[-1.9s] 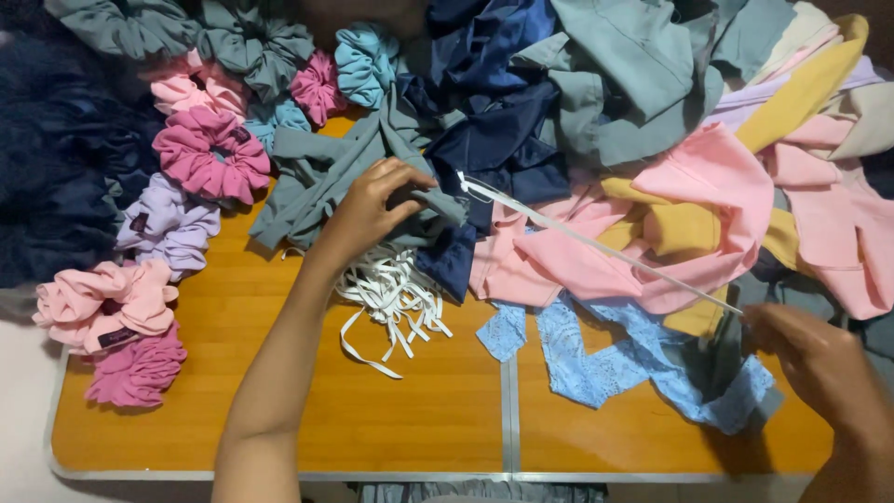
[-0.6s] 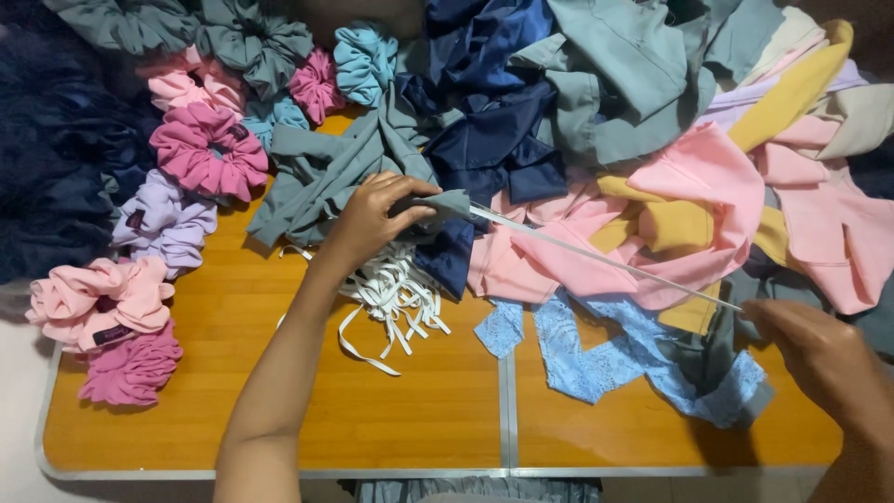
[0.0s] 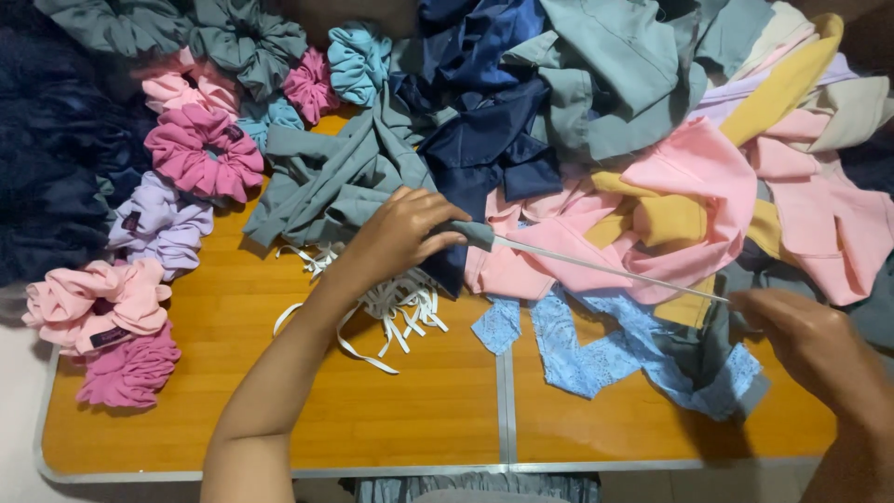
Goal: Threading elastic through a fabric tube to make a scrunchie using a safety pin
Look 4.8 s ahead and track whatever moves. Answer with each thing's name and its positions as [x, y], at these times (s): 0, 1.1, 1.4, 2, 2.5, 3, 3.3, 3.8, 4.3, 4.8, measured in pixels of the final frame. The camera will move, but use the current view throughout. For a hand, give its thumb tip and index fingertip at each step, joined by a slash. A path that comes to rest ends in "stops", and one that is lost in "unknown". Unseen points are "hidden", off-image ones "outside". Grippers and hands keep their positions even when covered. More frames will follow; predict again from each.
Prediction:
grey-green fabric tube: [356, 189] [404, 216] [413, 222] [457, 217] [462, 237] [544, 278] [456, 265] [528, 266] [443, 259] [503, 246]
metal wire threading tool: [615, 271] [624, 291] [636, 286] [672, 286] [683, 297] hidden hidden hidden hidden hidden
white elastic strip: [587, 264] [624, 291] [639, 286] [679, 288] [690, 300] hidden hidden hidden hidden hidden
left hand: [464, 244]/[466, 223] [475, 255]/[462, 249] [521, 258]/[531, 211] [395, 216]/[393, 220] [427, 223]/[432, 223] [509, 268]/[513, 265] [579, 293]/[580, 291] [523, 271]/[518, 204] [542, 274]/[570, 267] [453, 239]/[447, 194]
right hand: [767, 319]/[735, 303] [686, 318]/[670, 304] [703, 314]/[686, 301] [767, 317]/[742, 316] [777, 323]/[752, 316] [739, 321]/[715, 303] [696, 325]/[668, 299] [701, 319]/[691, 326] [667, 315]/[651, 309] [710, 328]/[699, 327]

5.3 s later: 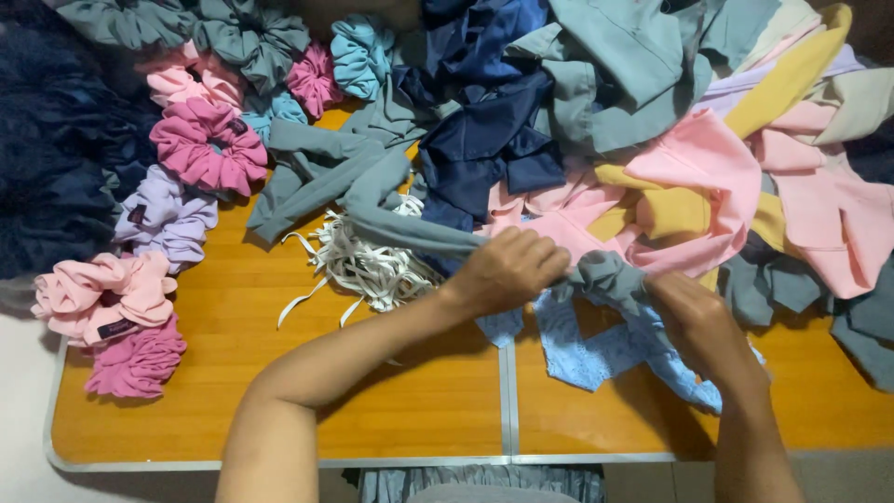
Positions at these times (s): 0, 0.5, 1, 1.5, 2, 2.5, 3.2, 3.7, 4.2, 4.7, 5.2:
grey-green fabric tube: [447, 243] [507, 243] [444, 260] [509, 235] [505, 231] [545, 278] [534, 277] [485, 262] [538, 272] [494, 220] [546, 263]
left hand: [572, 266]/[554, 259] [479, 247]/[484, 192] [572, 284]/[580, 281] [431, 220]/[404, 155] [362, 172]/[384, 184] [529, 258]/[515, 255] [453, 232]/[447, 238] [603, 292]/[590, 269] [482, 239]/[458, 234] [590, 302]/[607, 243] [506, 245]/[499, 223]
right hand: [655, 296]/[646, 291] [711, 328]/[704, 309] [658, 321]/[657, 321] [734, 345]/[717, 324] [752, 338]/[742, 329] [713, 334]/[699, 313] [695, 339]/[677, 311] [656, 319]/[651, 316] [698, 329]/[688, 325] [693, 333]/[681, 325] [687, 331]/[684, 331]

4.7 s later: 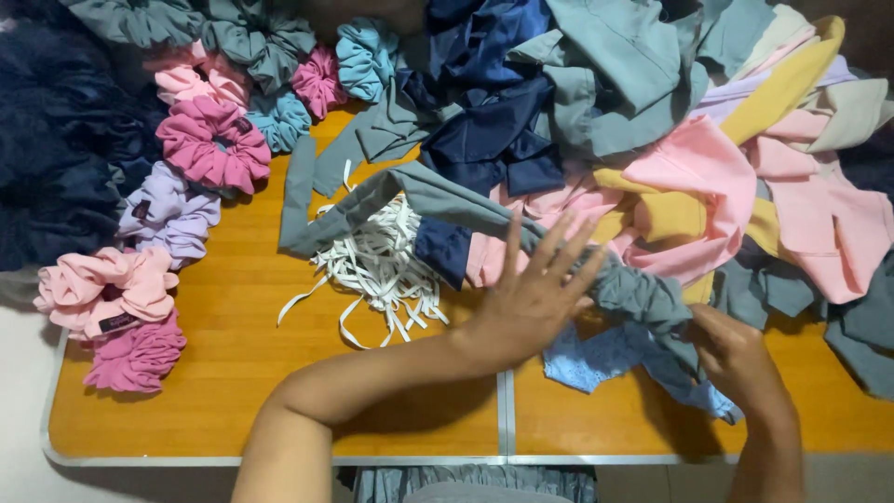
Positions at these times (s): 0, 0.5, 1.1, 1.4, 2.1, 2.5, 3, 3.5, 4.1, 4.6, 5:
grey-green fabric tube: [496, 221] [547, 263] [562, 256] [574, 269] [548, 254] [573, 271] [579, 280] [562, 249] [560, 251] [560, 248] [550, 242]
metal wire threading tool: hidden hidden hidden hidden hidden hidden [442, 220] [426, 149] [425, 149] [426, 145] [410, 141]
white elastic strip: hidden hidden hidden hidden hidden hidden [439, 229] [427, 172] [444, 179] [435, 169] [423, 169]
left hand: [591, 301]/[609, 243] [508, 244]/[502, 223] [483, 204]/[456, 190] [576, 257]/[552, 252] [506, 224]/[479, 216] [513, 262]/[590, 232] [539, 257]/[530, 261] [442, 191]/[413, 156] [490, 210]/[465, 180] [437, 174]/[425, 182] [422, 165]/[413, 179]
right hand: [692, 335]/[681, 327] [686, 333]/[683, 333] [707, 343]/[692, 322] [654, 314]/[645, 303] [687, 328]/[671, 318] [676, 331]/[668, 332] [662, 327]/[647, 318] [671, 333]/[667, 333] [656, 327]/[645, 320] [655, 323]/[652, 321] [654, 319]/[646, 311]

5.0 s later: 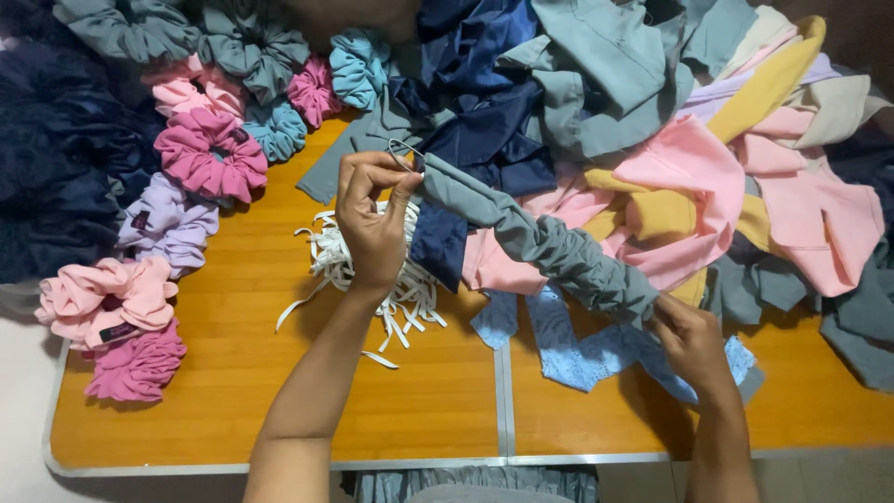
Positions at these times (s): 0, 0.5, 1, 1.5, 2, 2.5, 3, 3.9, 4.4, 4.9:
grey-green fabric tube: [545, 243] [528, 252] [534, 272] [532, 263] [530, 271] [540, 251] [484, 238] [504, 231] [534, 253] [529, 243]
metal wire threading tool: [405, 148] hidden hidden hidden hidden hidden [786, 339] stops
white elastic strip: [418, 175] [378, 163] hidden hidden hidden hidden hidden hidden hidden hidden
left hand: [416, 171]/[407, 185] [362, 149]/[355, 155] [396, 169]/[390, 172] [385, 163]/[386, 172] [474, 208]/[465, 219] [457, 243]/[453, 238] [253, 141]/[252, 150] [337, 185]/[336, 190] [437, 244]/[446, 253] [417, 243]/[404, 245]
right hand: [651, 318]/[643, 310] [649, 335]/[638, 322] [656, 348]/[650, 329] [650, 344]/[651, 328] [591, 317]/[589, 318] [624, 301]/[618, 286] [664, 302]/[654, 294] [663, 282]/[658, 281] [650, 281]/[637, 272] [663, 285]/[647, 264]

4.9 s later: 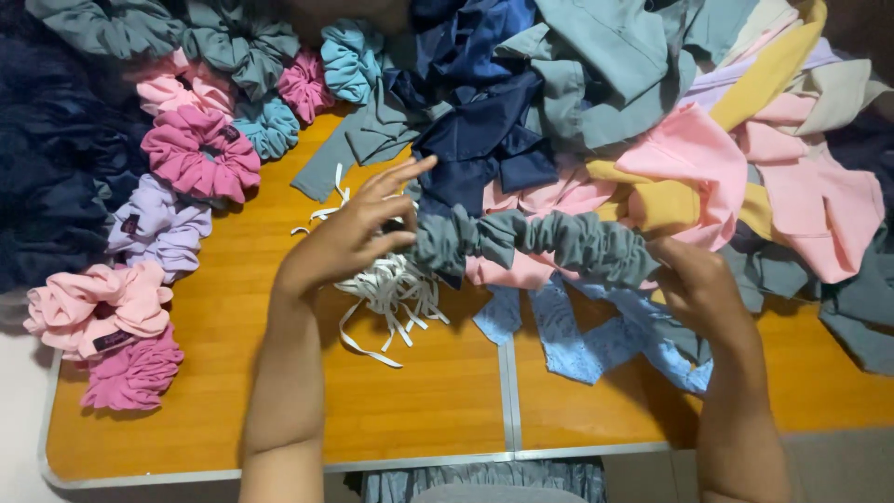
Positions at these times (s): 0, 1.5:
grey-green fabric tube: [531, 235] [515, 248]
left hand: [417, 238]/[405, 240] [457, 269]/[465, 258]
right hand: [665, 273]/[649, 253] [607, 257]/[594, 258]

